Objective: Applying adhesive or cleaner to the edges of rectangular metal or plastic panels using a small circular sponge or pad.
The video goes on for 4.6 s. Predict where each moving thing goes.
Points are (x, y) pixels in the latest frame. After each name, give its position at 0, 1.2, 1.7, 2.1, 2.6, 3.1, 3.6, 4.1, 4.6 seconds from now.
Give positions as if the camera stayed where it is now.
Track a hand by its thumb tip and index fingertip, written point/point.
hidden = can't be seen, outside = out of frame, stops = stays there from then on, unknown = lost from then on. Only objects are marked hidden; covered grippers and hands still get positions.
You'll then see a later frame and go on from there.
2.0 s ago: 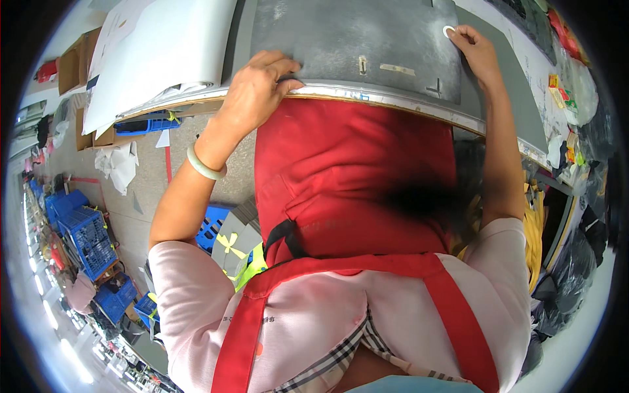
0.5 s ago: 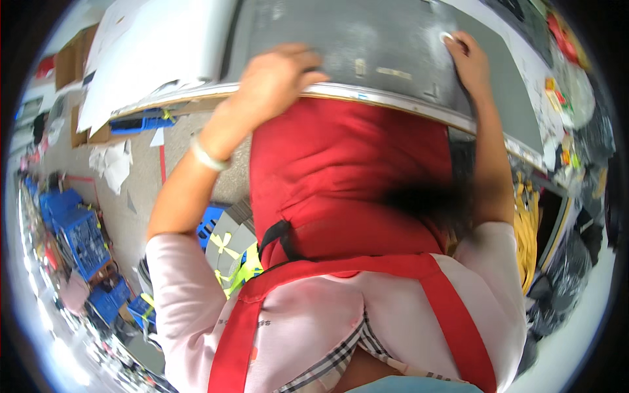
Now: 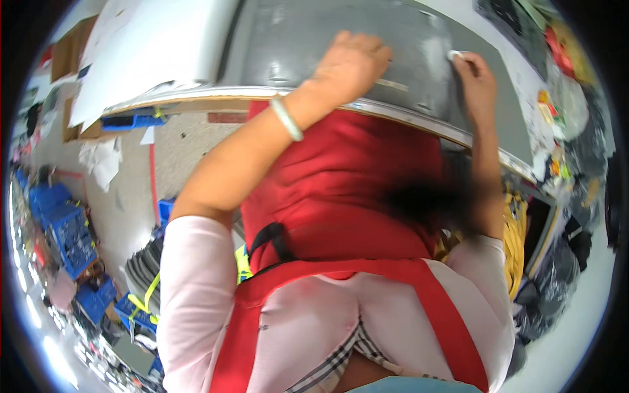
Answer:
small round white pad: (454, 56) (441, 68) (425, 12) (436, 18) outside outside outside (287, 68) (275, 77)
left hand: (385, 66)/(385, 59) (383, 61)/(393, 48) (381, 65)/(391, 52) (383, 65)/(393, 52) (385, 67)/(392, 52) (390, 70)/(391, 56) (389, 71)/(388, 59) (396, 76)/(401, 53) (394, 68)/(394, 31)
right hand: (456, 57)/(455, 57) (438, 70)/(438, 65) (427, 11)/(429, 12) (435, 16)/(438, 16) outside outside outside (283, 65)/(289, 65) (280, 75)/(285, 72)

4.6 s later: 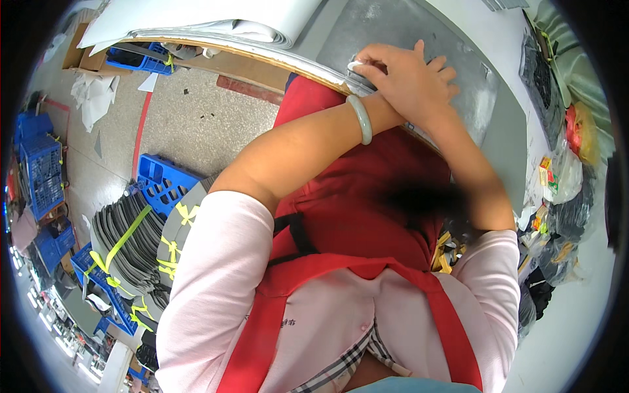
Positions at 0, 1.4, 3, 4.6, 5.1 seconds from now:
gray rectangular template with slots: (411, 51) (449, 45) (449, 40) (410, 64) (408, 60)
small round white pad: (355, 66) (514, 104) (528, 124) (491, 104) (488, 103)
gray sheet with white backing: (322, 28) (380, 56) outside outside outside
left hand: (453, 105)/(465, 75) (443, 157)/(450, 154) unknown
right hand: (362, 66)/(366, 66) (514, 108)/(510, 101) (528, 127)/(522, 113) (490, 105)/(488, 110) (487, 105)/(489, 113)

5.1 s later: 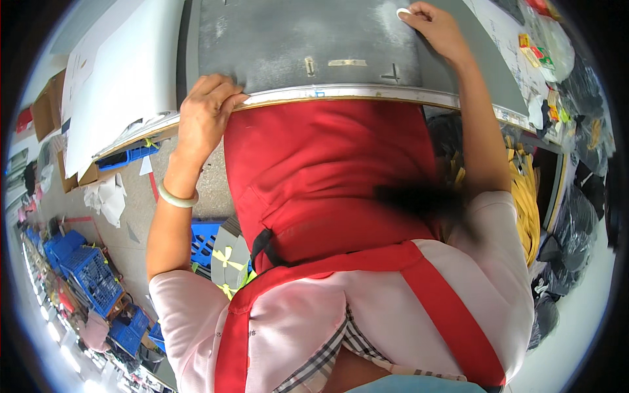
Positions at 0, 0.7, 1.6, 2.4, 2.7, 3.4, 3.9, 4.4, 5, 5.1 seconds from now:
small round white pad: (403, 13) (416, 16) (391, 74) (399, 15) outside outside outside outside (252, 21) (242, 59)
left hand: (242, 98)/(237, 90) (342, 51)/(338, 45) (341, 45)/(343, 30) (339, 45)/(347, 31) (338, 49)/(346, 35) (337, 48)/(345, 34) (347, 49)/(353, 33) (347, 49)/(350, 35) (357, 49)/(355, 36) (353, 52)/(352, 36)
right hand: (403, 16)/(413, 22) (412, 17)/(420, 22) (395, 75)/(397, 70) (399, 15)/(400, 14) outside outside outside outside (246, 11)/(254, 11) (234, 50)/(242, 50)

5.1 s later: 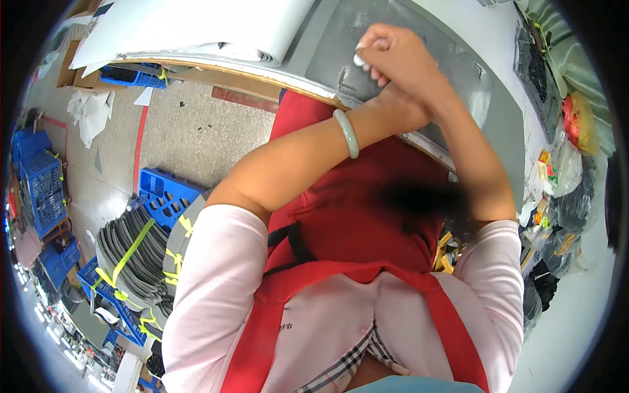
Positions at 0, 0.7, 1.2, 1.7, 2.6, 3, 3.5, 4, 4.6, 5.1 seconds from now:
gray rectangular template with slots: (405, 59) (405, 59) (405, 59) (405, 59) (414, 68) (444, 65) (433, 55) (424, 55) stops
small round white pad: (359, 59) (347, 78) (437, 65) (490, 96) (489, 92) (510, 104) (503, 93) (499, 91) (497, 91) hidden
left hand: (435, 110)/(439, 96) (436, 111)/(447, 96) (442, 105)/(451, 96) (436, 101)/(442, 91) (431, 97)/(437, 87) (439, 155)/(453, 146) (387, 110)/(391, 99) (375, 103)/(384, 94) (397, 119)/(402, 106) (410, 120)/(416, 117)
right hand: (359, 47)/(363, 51) (352, 78)/(355, 74) (441, 69)/(440, 65) (490, 95)/(492, 97) (492, 95)/(489, 92) (511, 110)/(506, 102) (504, 98)/(495, 88) (500, 97)/(492, 90) stops

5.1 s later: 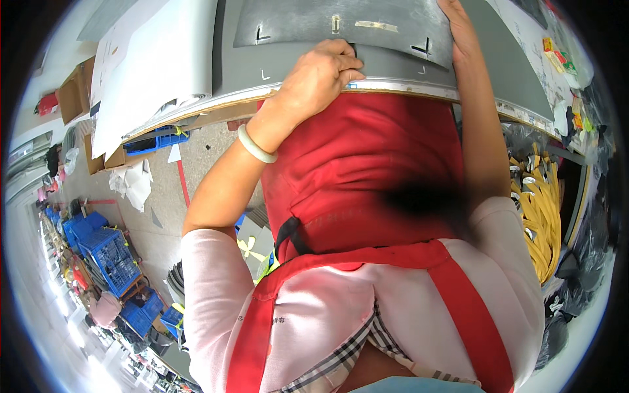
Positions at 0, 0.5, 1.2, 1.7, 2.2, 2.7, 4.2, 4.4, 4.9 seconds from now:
gray rectangular template with slots: (342, 10) (342, 11) (339, 12) (338, 13) (337, 14) (338, 14) (338, 12) (337, 11) outside
gray sheet with white backing: (374, 64) (374, 64) (374, 64) (374, 64) (374, 64) (374, 64) (374, 64) (374, 64) (364, 46)
left hand: (353, 71)/(358, 65) (361, 72)/(363, 64) (369, 72)/(365, 65) (364, 71)/(364, 65) (362, 71)/(362, 65) (363, 77)/(362, 72) (359, 78)/(379, 66) (304, 82)/(324, 62) (475, 90)/(486, 84)
right hand: outside (455, 1)/outside outside outside outside outside outside outside (515, 16)/(505, 9)

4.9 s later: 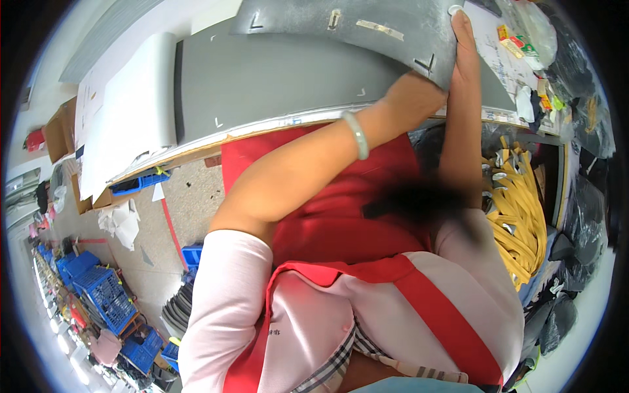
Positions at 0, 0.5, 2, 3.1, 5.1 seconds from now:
gray rectangular template with slots: (354, 12) (352, 15) (297, 52) (282, 68) (274, 71)
small round white pad: (456, 11) hidden (382, 18) (373, 27) (367, 87)
gray sheet with white backing: (305, 79) (222, 81) (135, 119) stops
left hand: (422, 97)/(433, 89) (329, 14)/outside (188, 117)/(185, 105) (234, 129)/(227, 121) (297, 73)/(296, 58)
right hand: (452, 10)/(441, 4) (450, 37)/(439, 29) (378, 19)/(383, 21) (373, 27)/(379, 31) (367, 89)/(371, 86)

